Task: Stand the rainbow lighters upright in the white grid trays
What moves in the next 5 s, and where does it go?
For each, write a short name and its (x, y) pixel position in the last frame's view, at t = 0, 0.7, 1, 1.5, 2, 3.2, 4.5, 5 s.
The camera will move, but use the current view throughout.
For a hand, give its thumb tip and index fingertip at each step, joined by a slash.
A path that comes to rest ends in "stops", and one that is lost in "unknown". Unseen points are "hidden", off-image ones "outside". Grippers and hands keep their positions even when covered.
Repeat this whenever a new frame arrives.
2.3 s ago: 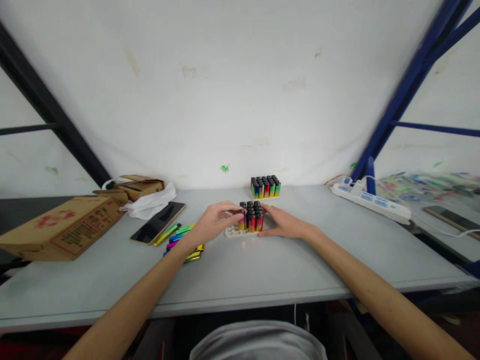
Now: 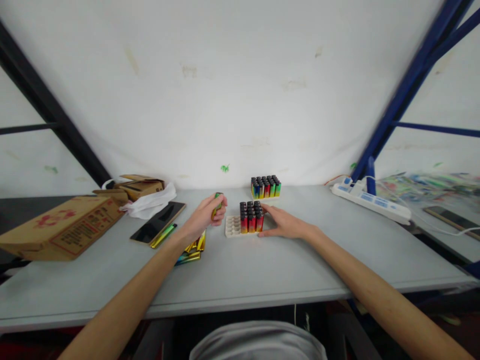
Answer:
green and gold lighter: (217, 204) (216, 206) (219, 205) (232, 212) (233, 215) (233, 213) (233, 213) hidden
magenta and gold lighter: hidden hidden hidden hidden hidden (209, 213) (225, 208) (233, 217)
left hand: (228, 196)/(224, 206) (227, 204)/(219, 216) (230, 203)/(226, 208) (236, 208)/(239, 204) (238, 213)/(240, 209) (221, 205)/(214, 209) (231, 204)/(228, 206) (238, 218)/(240, 215)

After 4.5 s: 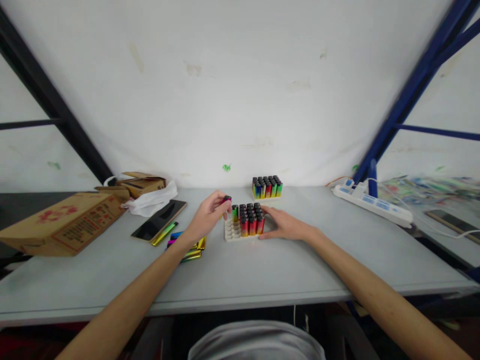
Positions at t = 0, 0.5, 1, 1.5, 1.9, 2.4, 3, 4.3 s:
magenta and gold lighter: (227, 207) (235, 216) (235, 215) (235, 215) (235, 215) (235, 215) (235, 215) hidden
silver and gold lighter: (201, 243) (201, 243) (201, 243) (201, 243) (219, 210) (216, 205) (221, 208) (236, 219)
left hand: (232, 203)/(229, 205) (239, 217)/(241, 215) (237, 218)/(233, 206) (211, 232)/(196, 230) (227, 203)/(222, 203) (220, 194)/(216, 209) (227, 197)/(227, 209) (238, 219)/(240, 213)

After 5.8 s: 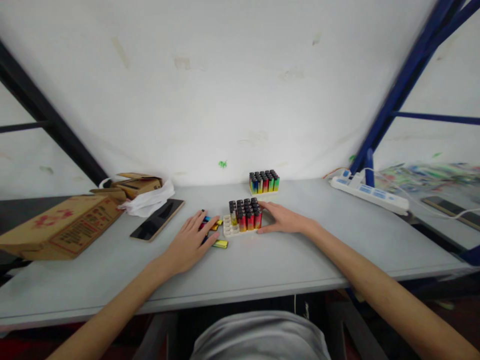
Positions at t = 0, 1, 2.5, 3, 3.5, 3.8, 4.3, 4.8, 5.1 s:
green and gold lighter: hidden (207, 191) (218, 203) (231, 217) (233, 219) stops
magenta and gold lighter: (212, 227) (212, 215) hidden hidden hidden hidden (212, 213) (209, 206) (204, 194)
blue and gold lighter: (218, 243) (210, 234) stops
left hand: (215, 235)/(217, 218) (210, 199)/(210, 196) (230, 198)/(225, 202) (236, 210)/(236, 209) (234, 219)/(236, 212) (230, 212)/(232, 202) (215, 216)/(219, 212) (214, 208)/(213, 206) (209, 193)/(211, 192)

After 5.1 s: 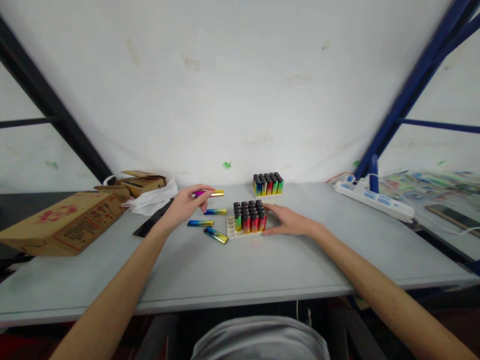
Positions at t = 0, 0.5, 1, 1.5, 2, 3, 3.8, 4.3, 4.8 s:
magenta and gold lighter: (208, 194) (216, 202) (218, 206) (222, 205) (237, 224) stops
blue and gold lighter: (215, 212) hidden hidden hidden hidden hidden (216, 200) (220, 199) (212, 202)
left hand: (213, 194)/(215, 192) (225, 194)/(222, 204) (224, 199)/(220, 212) (229, 198)/(229, 206) (238, 224)/(243, 220) (232, 213)/(235, 204) (221, 204)/(221, 198) (229, 200)/(228, 200) (222, 198)/(211, 211)

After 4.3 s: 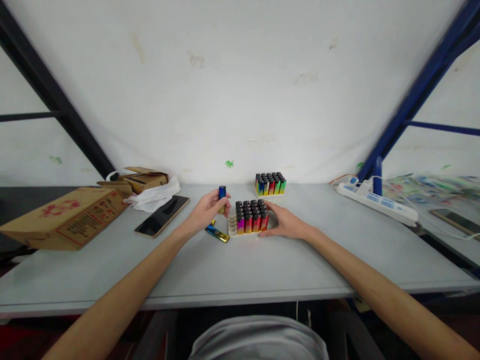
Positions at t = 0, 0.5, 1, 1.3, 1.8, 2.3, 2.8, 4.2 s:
blue and gold lighter: (222, 198) (214, 200) (217, 200) (217, 198) (230, 209) stops
blue and gold lighter: (207, 222) (207, 222) (207, 222) (207, 222) (207, 222) (207, 222) (207, 222) (209, 198)
left hand: (231, 199)/(230, 199) (224, 197)/(213, 209) (228, 197)/(218, 208) (226, 195)/(223, 196) (237, 207)/(239, 204) (237, 209)/(238, 206) (210, 217)/(213, 209) (212, 186)/(210, 204)

